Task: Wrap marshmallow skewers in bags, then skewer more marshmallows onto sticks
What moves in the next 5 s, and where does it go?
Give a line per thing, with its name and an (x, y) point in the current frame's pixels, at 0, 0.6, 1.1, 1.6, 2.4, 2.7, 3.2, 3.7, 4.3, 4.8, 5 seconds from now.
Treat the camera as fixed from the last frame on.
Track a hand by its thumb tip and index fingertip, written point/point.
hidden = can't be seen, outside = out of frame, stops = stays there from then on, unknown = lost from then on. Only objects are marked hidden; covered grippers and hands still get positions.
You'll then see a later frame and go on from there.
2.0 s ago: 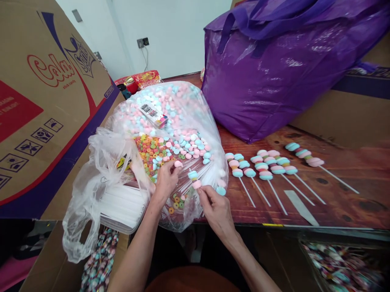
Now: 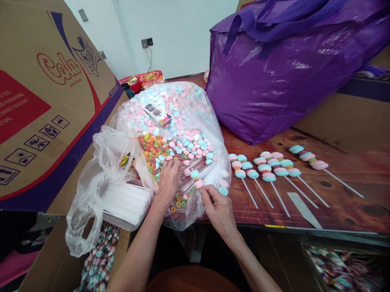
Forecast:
pink-blue marshmallow skewer: (199, 183) (195, 185) (190, 188) (193, 186) (196, 187) (197, 185) (202, 182) (200, 181) (199, 182) (198, 182) (202, 181)
left hand: (178, 168)/(182, 169) (183, 166)/(179, 167) (184, 169)/(181, 170) (182, 168)/(181, 168) (189, 174)/(185, 173) (191, 174)/(186, 174) (180, 166)/(183, 163) (185, 172)/(187, 171) (184, 160)/(188, 158) (187, 166)/(193, 166) (189, 167)/(192, 166)
right hand: (201, 190)/(199, 197) (198, 192)/(195, 198) (194, 195)/(191, 201) (196, 193)/(195, 200) (200, 193)/(198, 200) (201, 192)/(199, 199) (204, 189)/(201, 193) (204, 189)/(200, 192) (202, 189)/(198, 193) (201, 190)/(197, 193) (205, 189)/(201, 192)

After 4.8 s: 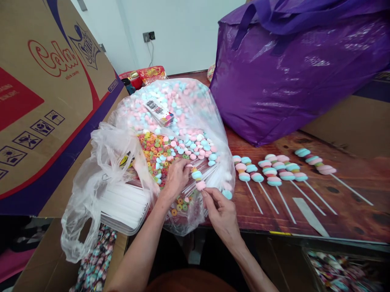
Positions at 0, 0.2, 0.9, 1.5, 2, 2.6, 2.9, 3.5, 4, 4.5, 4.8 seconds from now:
pink-blue marshmallow skewer: (200, 184) (205, 183) (208, 183) (195, 187) (191, 188) (191, 189) (191, 189) (193, 192) (198, 191) (196, 190) (203, 196)
pink marshmallow: (190, 168) (190, 167) (191, 170) (177, 165) (179, 166) (179, 168) (181, 170) (187, 174) (195, 178) (187, 174) (189, 176)
left hand: (189, 167)/(194, 167) (190, 168)/(194, 167) (191, 171)/(194, 166) (183, 165)/(179, 161) (179, 166)/(179, 160) (179, 168)/(179, 162) (181, 170)/(182, 164) (185, 173)/(190, 168) (193, 178)/(198, 173) (187, 175)/(184, 166) (185, 175)/(182, 167)
right hand: (203, 193)/(199, 196) (208, 192)/(204, 195) (210, 192)/(206, 196) (201, 196)/(195, 195) (198, 198)/(192, 197) (198, 197)/(195, 203) (198, 197)/(194, 202) (199, 198)/(196, 204) (201, 194)/(198, 202) (198, 193)/(192, 200) (204, 201)/(196, 206)

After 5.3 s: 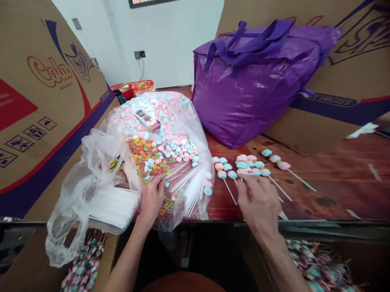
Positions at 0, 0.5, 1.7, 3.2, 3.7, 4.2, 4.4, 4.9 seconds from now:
pink marshmallow: (200, 168) (227, 159) (227, 159) hidden hidden hidden hidden hidden
white skewer stick: hidden hidden (184, 214) (182, 181) (184, 182) (176, 195) (176, 196) (170, 197)
blue marshmallow: hidden hidden hidden (171, 184) (171, 184) (162, 177) (162, 179) (162, 183)
left hand: (165, 180)/(168, 177) (165, 186)/(171, 185) (148, 169)/(150, 162) (172, 184)/(170, 180) (174, 188)/(173, 180) (163, 180)/(161, 172) (163, 182)/(162, 174) (160, 187)/(163, 178)
right hand: (237, 181)/(233, 176) (197, 193)/(195, 189) (180, 213)/(180, 209) (171, 184)/(175, 185) (172, 183)/(176, 185) (181, 201)/(173, 195) (180, 201)/(172, 195) (168, 199)/(162, 197)

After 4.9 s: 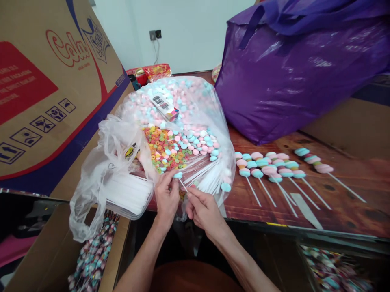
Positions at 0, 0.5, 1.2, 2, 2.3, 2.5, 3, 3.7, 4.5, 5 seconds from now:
white skewer stick: (186, 190) (201, 183) (197, 185) (194, 187) (204, 189) (236, 188) (250, 190) (210, 181) (207, 182) (201, 194)
blue marshmallow: (178, 175) (198, 178) (194, 178) (190, 183) (201, 186) (234, 181) (249, 184) (208, 175) (205, 176) (199, 189)
pink and blue marshmallow: hidden hidden hidden (229, 187) (229, 187) (231, 185) (235, 182) (202, 181) (201, 183) (184, 170)
left hand: (175, 179)/(179, 170) (177, 169)/(182, 159) (182, 164)/(181, 163) (189, 176)/(184, 170) (203, 179)/(197, 174) (213, 177)/(216, 176) (229, 181)/(234, 183) (205, 189)/(204, 183) (203, 182)/(199, 180) (184, 171)/(184, 167)
right hand: (185, 192)/(177, 189) (201, 186)/(198, 195) (198, 188)/(193, 195) (197, 190)/(193, 201) (206, 190)/(207, 204) (234, 188)/(232, 201) (248, 190)/(246, 204) (205, 183)/(208, 191) (204, 182)/(205, 192) (203, 196)/(202, 209)

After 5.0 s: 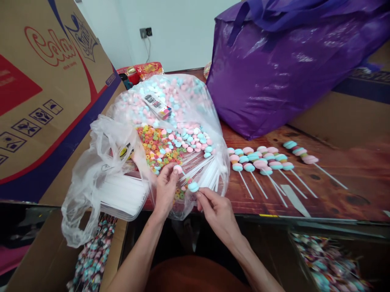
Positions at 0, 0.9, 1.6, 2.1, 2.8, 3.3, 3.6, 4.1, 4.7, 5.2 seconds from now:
white skewer stick: (196, 191) (191, 188) (200, 183) (196, 185) (198, 187) (197, 188) (198, 189) (223, 179) stops
blue marshmallow: (193, 187) (187, 184) (198, 178) (193, 181) (195, 183) (193, 184) (194, 185) (221, 173) stops
pink and blue marshmallow: (177, 169) (182, 174) (194, 170) (188, 172) (189, 175) (188, 177) (190, 180) (220, 166) (224, 166) (224, 166)
left hand: (178, 169)/(178, 165) (181, 176)/(183, 170) (179, 164)/(186, 161) (183, 166)/(181, 161) (181, 171)/(187, 167) (185, 173)/(183, 169) (189, 177)/(184, 177) (204, 149)/(206, 154) (205, 154)/(212, 147) (200, 155)/(202, 155)
right hand: (197, 193)/(197, 205) (190, 188)/(195, 203) (201, 182)/(203, 195) (197, 185)/(201, 199) (200, 188)/(203, 199) (198, 188)/(200, 200) (199, 189)/(202, 202) (222, 178)/(220, 192) (226, 179)/(223, 192) (225, 180)/(223, 193)

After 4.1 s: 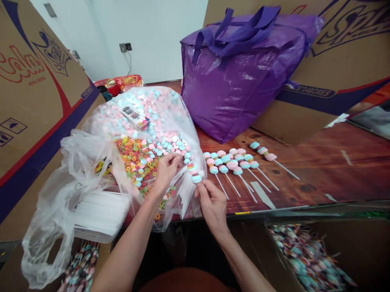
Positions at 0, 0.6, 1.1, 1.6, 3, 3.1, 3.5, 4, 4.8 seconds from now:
white skewer stick: (199, 184) (201, 184) (201, 184) (200, 184) (187, 188) (186, 188) (186, 189) (185, 190) (191, 187)
blue marshmallow: (197, 178) (200, 180) (200, 180) (198, 179) (184, 185) (184, 185) (183, 185) (183, 187) (189, 185)
pink and blue marshmallow: (194, 172) (198, 172) (197, 172) (196, 172) (179, 178) (179, 178) (178, 179) (178, 179) (186, 179)
blue marshmallow: hidden hidden (175, 162) (166, 168) (169, 166) (169, 167) (169, 169) (174, 172) (184, 174)
left hand: (181, 157)/(184, 161) (184, 161)/(191, 153) (180, 162)/(182, 161) (170, 169)/(170, 166) (171, 169)/(169, 162) (171, 170)/(168, 163) (171, 172)/(170, 165) (171, 173)/(174, 168) (181, 179)/(182, 169)
right hand: (198, 183)/(198, 197) (202, 184)/(201, 196) (201, 184)/(201, 197) (200, 185)/(199, 197) (189, 190)/(184, 192) (189, 190)/(183, 192) (188, 190)/(184, 195) (187, 191)/(185, 199) (194, 189)/(191, 200)

